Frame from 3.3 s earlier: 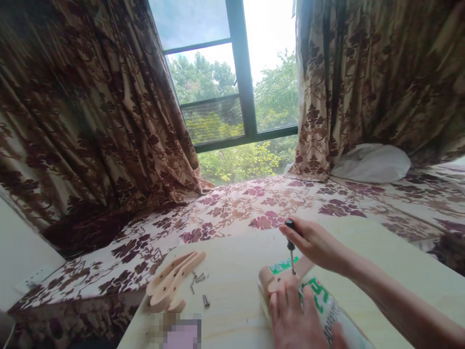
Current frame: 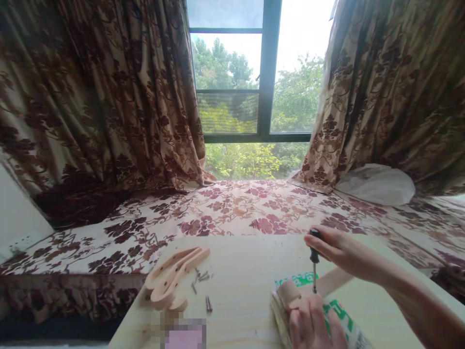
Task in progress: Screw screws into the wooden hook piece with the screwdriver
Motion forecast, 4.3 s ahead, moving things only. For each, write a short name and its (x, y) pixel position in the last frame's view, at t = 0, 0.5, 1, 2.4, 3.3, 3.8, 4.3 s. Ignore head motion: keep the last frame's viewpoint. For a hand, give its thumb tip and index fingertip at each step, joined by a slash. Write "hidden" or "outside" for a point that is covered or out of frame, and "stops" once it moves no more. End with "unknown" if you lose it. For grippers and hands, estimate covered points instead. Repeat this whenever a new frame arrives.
black-handled screwdriver: (315, 259) (319, 260) (323, 263) (327, 280) (327, 274) stops
wooden hook piece: hidden hidden (310, 293) (305, 306) (310, 305) stops
small metal screw: (315, 291) (322, 288) (331, 294) (342, 311) (336, 308) stops
right hand: (304, 238)/(318, 251) (308, 241)/(320, 255) (312, 242)/(325, 254) (310, 261)/(328, 273) (315, 253)/(329, 263) (310, 249)/(320, 259) (314, 257)/(332, 266)

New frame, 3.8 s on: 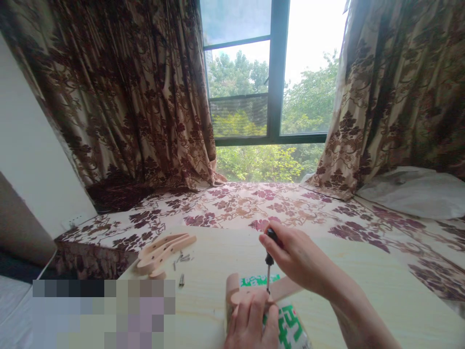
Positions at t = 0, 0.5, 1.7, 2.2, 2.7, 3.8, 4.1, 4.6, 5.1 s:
right hand: (261, 237)/(269, 248) (262, 244)/(276, 254) (262, 249)/(273, 258) (261, 252)/(270, 261) (262, 252)/(270, 262) (265, 242)/(272, 252) (264, 246)/(270, 255) stops

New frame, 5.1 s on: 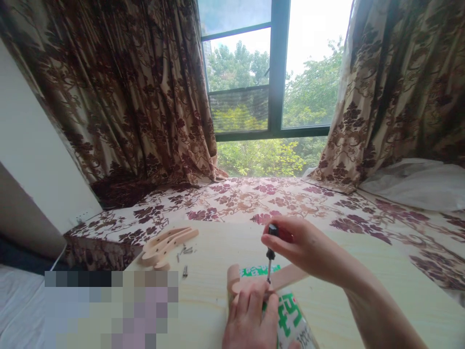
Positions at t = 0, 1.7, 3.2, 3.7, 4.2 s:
left hand: (288, 334)/(276, 296) (270, 314)/(276, 297) (293, 342)/(281, 297) (296, 345)/(286, 298) (297, 343)/(284, 298)

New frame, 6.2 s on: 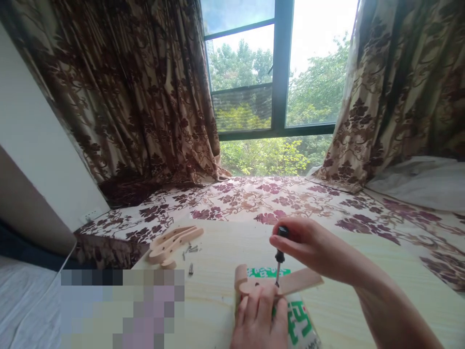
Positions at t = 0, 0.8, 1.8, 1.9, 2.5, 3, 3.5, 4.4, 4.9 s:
left hand: (275, 316)/(283, 300) (297, 343)/(286, 300) outside/(293, 302) outside/(292, 302) outside/(293, 303) outside/(292, 301) outside/(292, 301) outside/(287, 301) (296, 348)/(287, 300)
right hand: (270, 238)/(279, 250) (270, 234)/(288, 246) (271, 236)/(286, 246) (271, 240)/(285, 247) (274, 245)/(285, 252) (276, 244)/(287, 251) (274, 239)/(286, 246) (272, 233)/(291, 243) (271, 234)/(292, 246)

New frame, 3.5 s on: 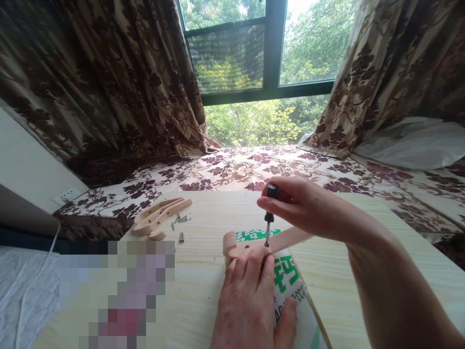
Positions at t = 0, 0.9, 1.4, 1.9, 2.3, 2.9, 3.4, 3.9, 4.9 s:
left hand: (287, 301)/(278, 258) (279, 294)/(273, 257) stops

